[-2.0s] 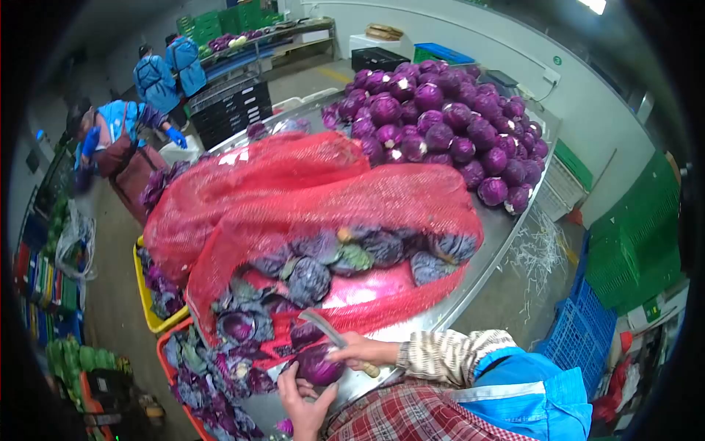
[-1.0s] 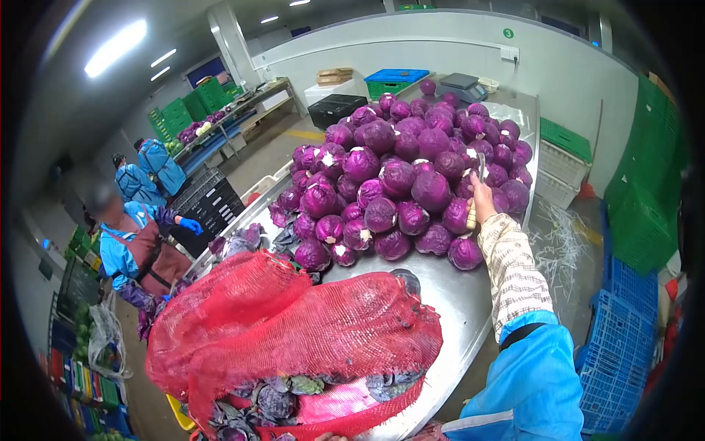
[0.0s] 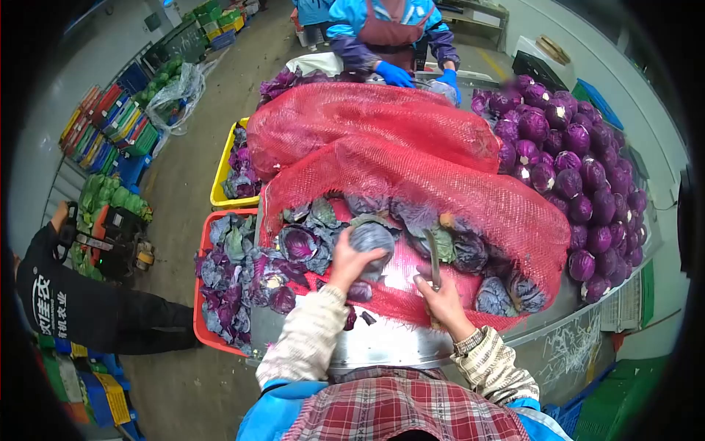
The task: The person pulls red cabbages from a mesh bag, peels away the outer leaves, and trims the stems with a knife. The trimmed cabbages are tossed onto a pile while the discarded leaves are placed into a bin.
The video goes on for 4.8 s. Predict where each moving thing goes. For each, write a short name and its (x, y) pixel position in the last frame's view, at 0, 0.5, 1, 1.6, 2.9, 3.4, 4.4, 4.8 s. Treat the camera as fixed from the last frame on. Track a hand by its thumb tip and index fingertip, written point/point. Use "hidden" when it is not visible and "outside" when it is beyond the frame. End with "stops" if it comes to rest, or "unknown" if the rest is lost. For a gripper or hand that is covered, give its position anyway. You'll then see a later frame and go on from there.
curved knife: (434, 270) (299, 322) (302, 325) (276, 285) (278, 289) (227, 242) (260, 307) (259, 254)
red cabbage: (371, 243) (282, 331) (296, 323) (273, 321) (270, 315) (266, 329) (271, 331) (260, 329)
left hand: (383, 256)/(355, 227) (295, 345)/(264, 320) (301, 341)/(275, 320) (284, 337)/(256, 313) (276, 331)/(252, 310) (268, 335)/(249, 320) (278, 341)/(250, 314) (274, 343)/(238, 317)
right hand: (413, 284)/(416, 273) (302, 335)/(300, 316) (321, 336)/(319, 329) (282, 297)/(284, 291) (274, 300)/(287, 300) (228, 262)/(236, 249) (258, 321)/(260, 307) (260, 264)/(263, 261)

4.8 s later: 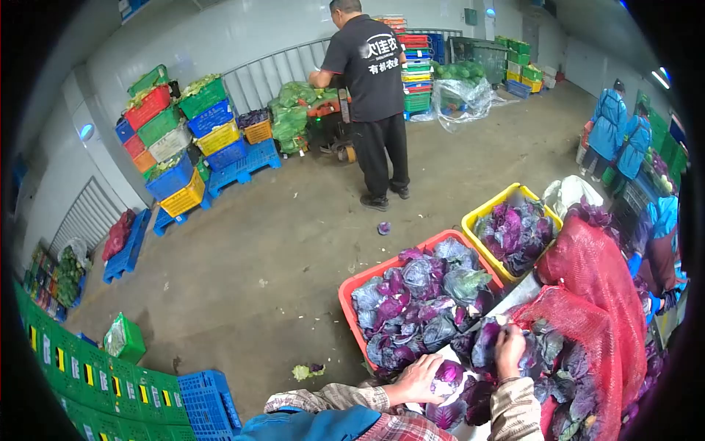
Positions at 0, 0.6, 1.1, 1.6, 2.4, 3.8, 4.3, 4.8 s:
curved knife: (507, 329) (463, 370) (475, 343) (454, 374) (496, 352) (473, 355) (485, 355) (511, 352)
red cabbage: (446, 376) (450, 366) (450, 372) (455, 367) (457, 375) (453, 360) (453, 366) (443, 363)
left hand: (443, 395)/(446, 352) (447, 388)/(445, 343) (446, 394)/(445, 351) (455, 392)/(449, 349) (448, 394)/(452, 357) (451, 368)/(441, 347) (458, 377)/(447, 351) (445, 367)/(435, 348)
right hand: (499, 335)/(502, 335) (459, 378)/(471, 366) (471, 355)/(470, 361) (455, 382)/(474, 365) (490, 359)/(495, 361) (463, 372)/(474, 358) (471, 371)/(479, 370) (501, 363)/(507, 364)

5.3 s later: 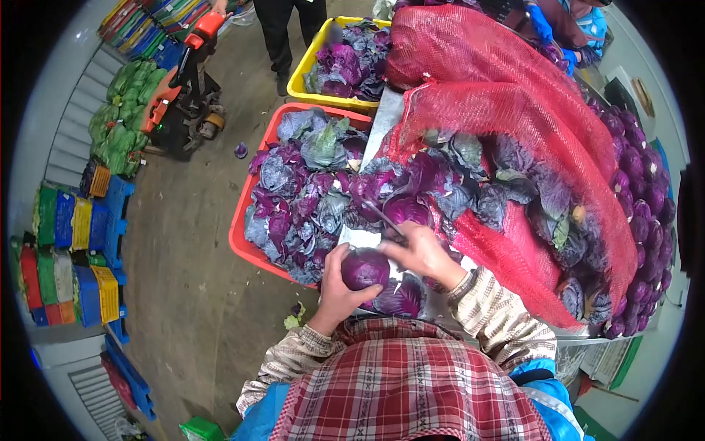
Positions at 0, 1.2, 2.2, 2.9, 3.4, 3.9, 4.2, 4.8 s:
curved knife: (388, 222) (482, 267) (535, 266) (652, 299) (653, 285) (585, 275) (591, 274) (551, 285)
red cabbage: (365, 271) (430, 272) (518, 293) (661, 276) hidden hidden hidden hidden
red cabbage: hidden hidden hidden hidden hidden hidden (576, 258) (538, 269)
left hand: (379, 287)/(351, 246) (397, 288)/(405, 236) (518, 318)/(506, 249) (551, 286)/(554, 270) (548, 239)/(557, 209) (581, 230)/(576, 195) (564, 269)/(580, 233) (522, 292)/(531, 240)
right hand: (383, 249)/(388, 242) (471, 281)/(468, 259) (530, 281)/(519, 268) (662, 293)/(654, 285) (642, 278)/(645, 272) (573, 280)/(577, 271) (579, 274)/(583, 265) (537, 292)/(536, 279)

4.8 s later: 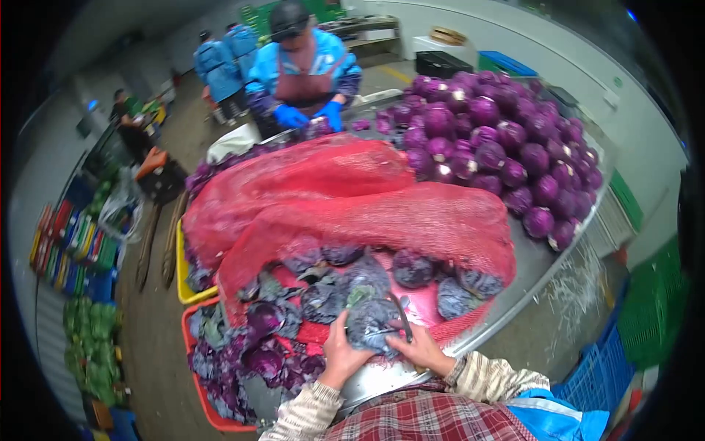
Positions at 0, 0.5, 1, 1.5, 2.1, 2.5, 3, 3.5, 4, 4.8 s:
curved knife: (404, 321) (304, 362) (308, 371) (306, 359) (293, 367) (229, 358) (314, 382) (262, 385) (266, 384) (273, 381)
red cabbage: (374, 323) (282, 385) (279, 373) (275, 366) (268, 385) (259, 398) (254, 395) (264, 393) (268, 388) (274, 383)
cupped purple cabbage leaf: hidden hidden hidden hidden (292, 405) (292, 405) (306, 402) (281, 370) hidden hidden
bunch of blue-gray cabbage leaves: hidden hidden hidden hidden (256, 367) (219, 374) (178, 330) stops
left hand: (377, 349)/(344, 313) (294, 397)/(249, 392) (298, 383)/(255, 376) (295, 375)/(264, 374) (274, 397)/(249, 382) (268, 403)/(248, 396) (251, 399)/(242, 395) (278, 402)/(251, 389) (277, 404)/(255, 379) (291, 393)/(261, 377)
right hand: (384, 342)/(390, 327) (306, 383)/(299, 361) (316, 380)/(318, 374) (314, 372)/(314, 368) (302, 377)/(305, 369) (241, 363)/(240, 357) (308, 395)/(309, 376) (271, 388)/(276, 380) (243, 353)/(244, 344) (283, 388)/(281, 367)

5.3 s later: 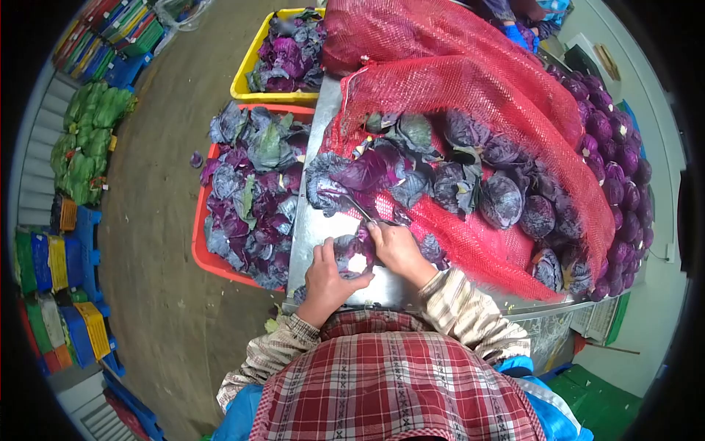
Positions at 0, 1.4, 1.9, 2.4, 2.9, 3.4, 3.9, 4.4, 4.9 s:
curved knife: (362, 213) (378, 243) (353, 246) (366, 243) (355, 250) (352, 254) (353, 205) (370, 224) (387, 244)
red cabbage: (354, 255) (328, 260) (337, 266) (335, 265) (341, 267) (340, 255) (349, 256) (344, 271) (357, 276)
left hand: (369, 277)/(332, 238) (333, 264)/(308, 246) (347, 278)/(321, 242) (343, 279)/(319, 244) (355, 282)/(330, 240) (361, 272)/(314, 232) (364, 275)/(323, 234) (356, 288)/(320, 246) (364, 295)/(341, 252)
right hand: (367, 230)/(374, 239) (378, 262)/(381, 258) (355, 266)/(352, 250) (364, 254)/(368, 246) (355, 264)/(356, 252) (360, 264)/(366, 241) (352, 225)/(360, 231) (381, 234)/(394, 211) (384, 259)/(387, 252)

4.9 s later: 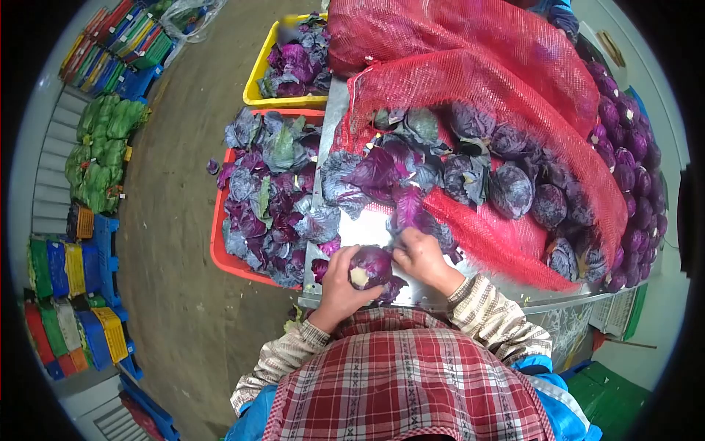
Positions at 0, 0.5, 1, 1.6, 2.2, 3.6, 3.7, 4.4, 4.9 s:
curved knife: (399, 236) (382, 232) (384, 226) (374, 225) (489, 242) (433, 252) (407, 257) (396, 242) (367, 180)
red cabbage: (370, 268) (353, 258) (330, 265) (299, 238) (464, 228) hidden hidden hidden hidden
red cabbage: (510, 190) (510, 190) (510, 190) (510, 190) (510, 190) (389, 271) (370, 270) (367, 256) (348, 256)
blue-gray cabbage leaf: hidden hidden hidden hidden hidden hidden hidden (343, 237) (328, 175)
left hand: (378, 287)/(354, 245) (366, 280)/(337, 239) (335, 288)/(317, 236) (259, 236)/(304, 214) (406, 272)/(401, 230) (411, 297)/(375, 251) (394, 295)/(351, 261) (391, 272)/(345, 253) (359, 269)/(325, 245)
right hand: (396, 251)/(400, 244) (370, 258)/(371, 238) (366, 253)/(367, 238) (365, 255)/(366, 256) (500, 239)/(475, 220) (420, 273)/(415, 253) (408, 276)/(408, 254) (405, 265)/(405, 258) (364, 205)/(370, 207)

